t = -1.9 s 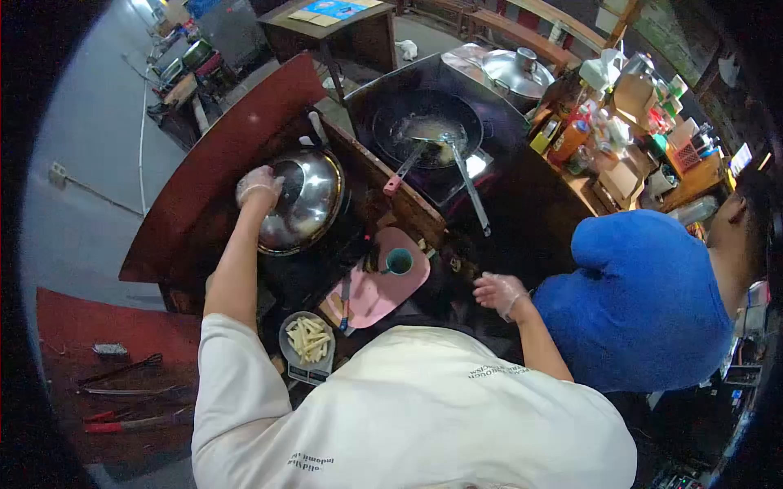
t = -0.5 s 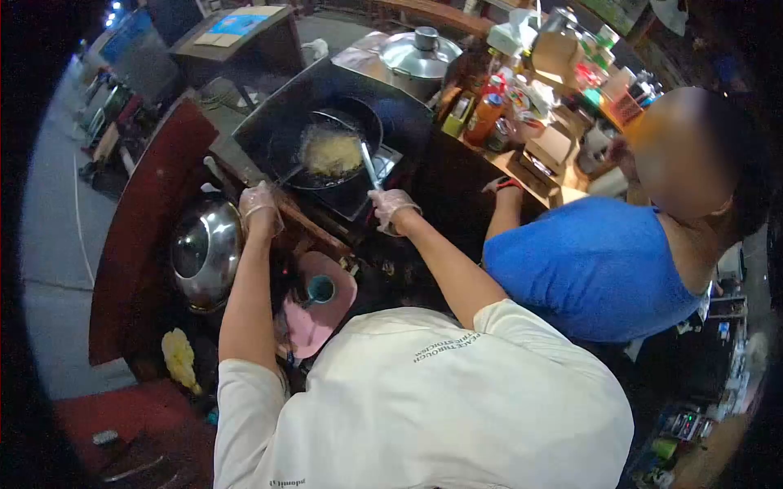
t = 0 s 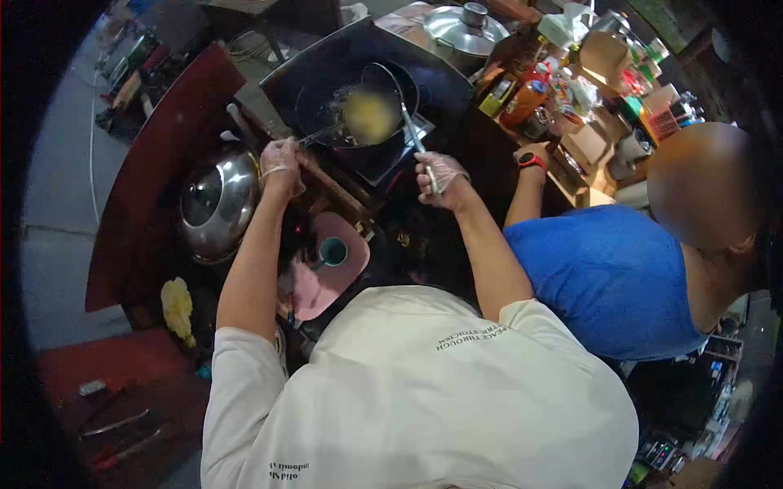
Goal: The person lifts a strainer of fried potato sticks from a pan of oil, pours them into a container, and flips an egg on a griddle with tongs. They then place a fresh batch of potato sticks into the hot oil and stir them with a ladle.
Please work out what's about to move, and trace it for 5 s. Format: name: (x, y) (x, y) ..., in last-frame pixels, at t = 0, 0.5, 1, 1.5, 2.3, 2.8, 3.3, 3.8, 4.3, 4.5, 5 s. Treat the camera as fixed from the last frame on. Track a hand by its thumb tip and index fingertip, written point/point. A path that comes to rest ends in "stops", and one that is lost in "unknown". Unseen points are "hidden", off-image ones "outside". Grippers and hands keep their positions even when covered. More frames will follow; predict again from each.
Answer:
metal spatula with pink handle: (318, 134) (311, 132) (315, 130) (315, 137) (321, 126) (294, 108) (325, 131) (313, 122) (302, 130) (322, 142) (326, 127)
wire strainer with long steel handle: (406, 119) (403, 123) (409, 105) (409, 108) (416, 109) (416, 98) (407, 101) stops
batch of golden fried potato sticks: (367, 114) (360, 128) (365, 116) (367, 112) (379, 110) (366, 112) (373, 114) (366, 118) (361, 120) (366, 118) (371, 108)
left hand: (294, 141)/(295, 148) (285, 151)/(281, 148) (296, 155)/(292, 150) (280, 139)/(275, 145) (291, 140)/(290, 142) (284, 129)/(278, 128) (292, 136)/(299, 138) (277, 133)/(278, 135) (288, 132)/(280, 137) (288, 143)/(294, 150) (301, 139)/(300, 140)
right hand: (418, 154)/(423, 168) (426, 154)/(433, 167) (428, 144)/(435, 156) (410, 152)/(418, 170) (429, 148)/(437, 160) (426, 140)/(431, 150) (416, 137)/(423, 149) (445, 134)/(452, 147) (418, 142)/(424, 156) (421, 144)/(431, 157) (436, 135)/(447, 145)

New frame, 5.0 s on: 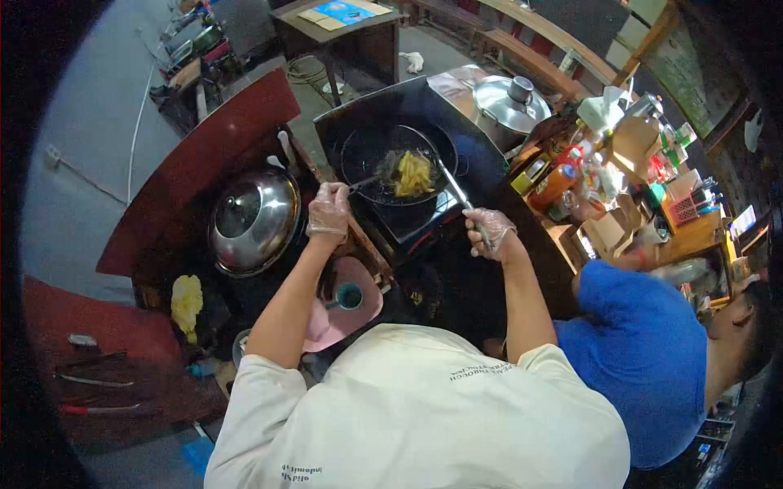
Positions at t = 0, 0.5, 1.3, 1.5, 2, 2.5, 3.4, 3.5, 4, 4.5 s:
metal spatula with pink handle: (368, 181) (360, 201) (361, 209) stops
wire strainer with long steel handle: (445, 174) (439, 167) (405, 197) (405, 202) (404, 212) stops
red-handled metal tongs: (99, 410) (99, 410) (99, 410) (99, 410) (99, 410) (97, 407) (141, 455) (165, 440) (196, 391) (185, 372)
left hand: (344, 189)/(343, 189) (335, 233)/(345, 220) (305, 284)/(288, 257) (274, 331)/(257, 310) (120, 402)/(113, 397) (94, 414)/(92, 408) (140, 458)/(135, 458) (165, 447)/(158, 444) (191, 396)/(196, 396) (179, 375)/(184, 375)
right hand: (467, 211)/(474, 223) (455, 211)/(465, 223) (408, 245)/(413, 249) (419, 242)/(413, 253) (460, 256)/(436, 265) (441, 301)/(434, 313) (400, 316)/(414, 323) (399, 318)/(415, 324) (408, 334)/(425, 339) (408, 365)/(424, 371)

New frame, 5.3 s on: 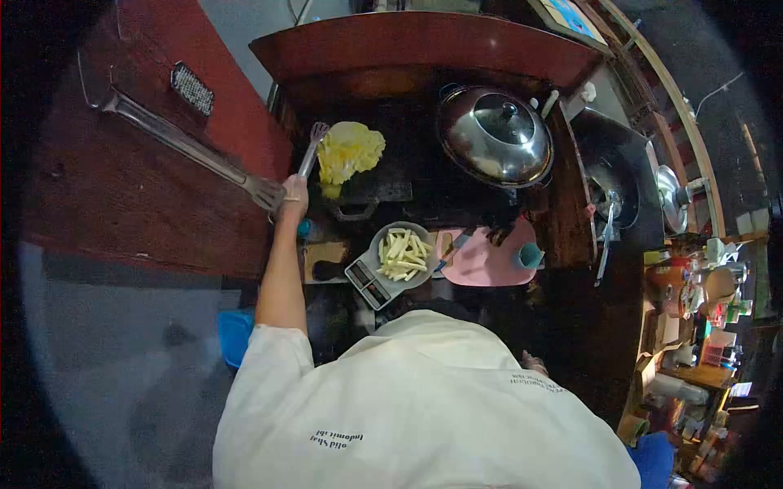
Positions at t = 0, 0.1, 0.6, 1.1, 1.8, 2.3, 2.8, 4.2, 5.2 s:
red-handled metal tongs: (302, 174) (303, 173) (366, 238) (377, 189) (342, 210) (334, 180) (333, 193) (308, 187) (336, 179)
yellow fried egg: (350, 150) (350, 150) (350, 150) (350, 150) (350, 150) (350, 150) (350, 150) (350, 150) (367, 145)
left hand: (302, 174)/(299, 177) (304, 175)/(299, 177) (368, 237)/(371, 245) (381, 183)/(390, 193) (345, 204)/(347, 211) (338, 172)/(340, 181) (337, 191)/(340, 199) (310, 187)/(313, 189) (337, 184)/(339, 184)
right hand: (522, 348)/(520, 362) (523, 345)/(520, 359) (526, 334)/(530, 341) (551, 329)/(553, 330) (546, 329)/(546, 340) (529, 352)/(531, 358) (535, 362)/(536, 362) (530, 364)/(535, 362) (519, 353)/(523, 368)

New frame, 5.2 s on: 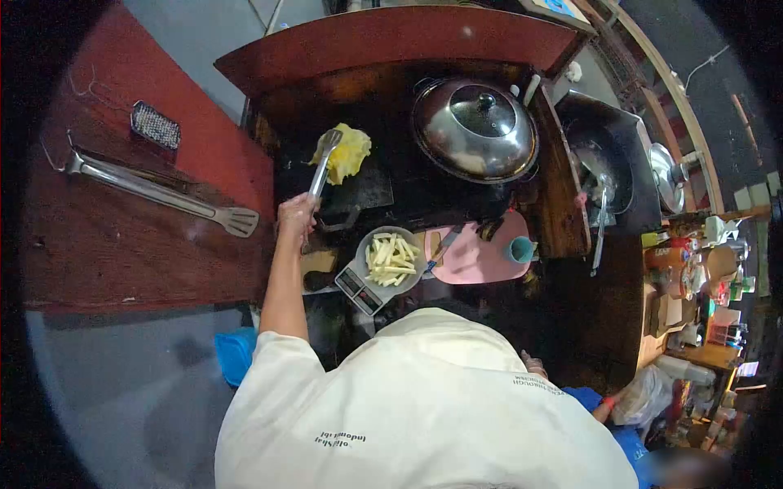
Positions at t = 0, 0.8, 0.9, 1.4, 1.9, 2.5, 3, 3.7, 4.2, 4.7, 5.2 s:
red-handled metal tongs: (314, 191) (300, 220) (298, 225) (283, 221) (279, 225) (278, 252) (304, 247) (322, 236) (322, 233) (298, 274) (311, 255)
yellow fried egg: (344, 152) (322, 160) stops
left hand: (315, 197)/(317, 196) (298, 227)/(291, 212) (296, 234)/(290, 219) (278, 222)/(276, 229) (272, 232)/(272, 230) (281, 261)/(280, 261) (302, 257)/(297, 243) (322, 247)/(318, 233) (322, 244)/(318, 232) (300, 279)/(294, 266) (309, 266)/(306, 254)
right hand: (517, 349)/(523, 363) (527, 338)/(532, 343) (525, 338)/(531, 340) (523, 342)/(527, 341) (517, 346)/(521, 347) (502, 349)/(510, 351) (504, 350)/(506, 348) (503, 348)/(505, 350) (500, 352)/(509, 352) (507, 336)/(512, 340) (515, 336)/(521, 335)

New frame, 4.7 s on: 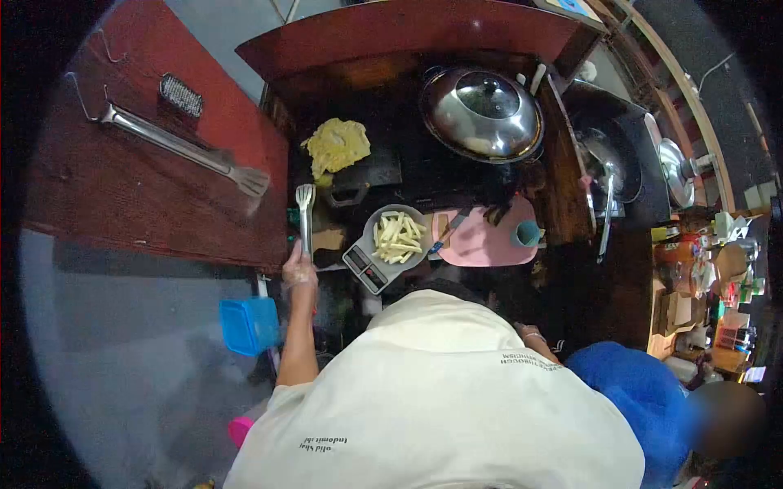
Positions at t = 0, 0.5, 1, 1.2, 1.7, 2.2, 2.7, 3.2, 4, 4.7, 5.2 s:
red-handled metal tongs: (306, 244) (319, 226) (329, 218) (331, 220) (318, 224) (339, 215) (167, 154) (144, 169) (148, 219) (169, 193) (169, 193)
left hand: (307, 249)/(303, 237) (317, 237)/(315, 225) (330, 221)/(326, 211) (332, 227)/(328, 217) (321, 235)/(312, 225) (338, 234)/(331, 227) (140, 187)/(144, 172) (123, 187)/(123, 180) (130, 209)/(137, 201) (495, 121)/(493, 104) (548, 105)/(541, 88)
right hand: (513, 324)/(518, 330) (521, 323)/(527, 324) (525, 334)/(527, 329) (550, 280)/(546, 271) (484, 99)/(483, 95) (478, 40)/(480, 38) (474, 93)/(471, 90) (655, 98)/(655, 96) (508, 301)/(509, 305) (531, 305)/(526, 311) (588, 288)/(583, 287)

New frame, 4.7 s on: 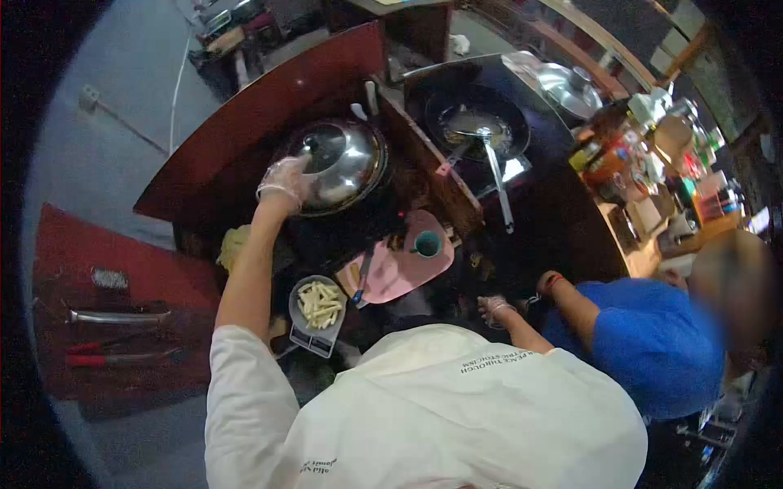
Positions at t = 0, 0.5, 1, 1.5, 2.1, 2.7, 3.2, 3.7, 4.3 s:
metal spatula with pink handle: (459, 153) (459, 153) (465, 142) (437, 117) (452, 136) (440, 101) (455, 142) (461, 121) (443, 105)
wire strainer with long steel handle: (494, 165) (494, 165) (497, 154) (534, 133) (534, 141) (536, 135) (542, 145) (542, 146) (539, 137)
left hand: (314, 179)/(309, 164) (360, 129)/(349, 117) (447, 161)/(445, 156) (434, 128)/(426, 129) (439, 134)/(440, 142) (427, 110)/(425, 107) (432, 133)/(435, 139) (453, 118)/(450, 119) (430, 112)/(429, 105)
right hand: (477, 300)/(477, 307) (519, 259)/(515, 259) (497, 201)/(502, 208) (522, 163)/(518, 170) (532, 170)/(532, 180) (530, 167)/(530, 181) (538, 180)/(540, 194) (542, 174)/(545, 185) (535, 166)/(533, 184)

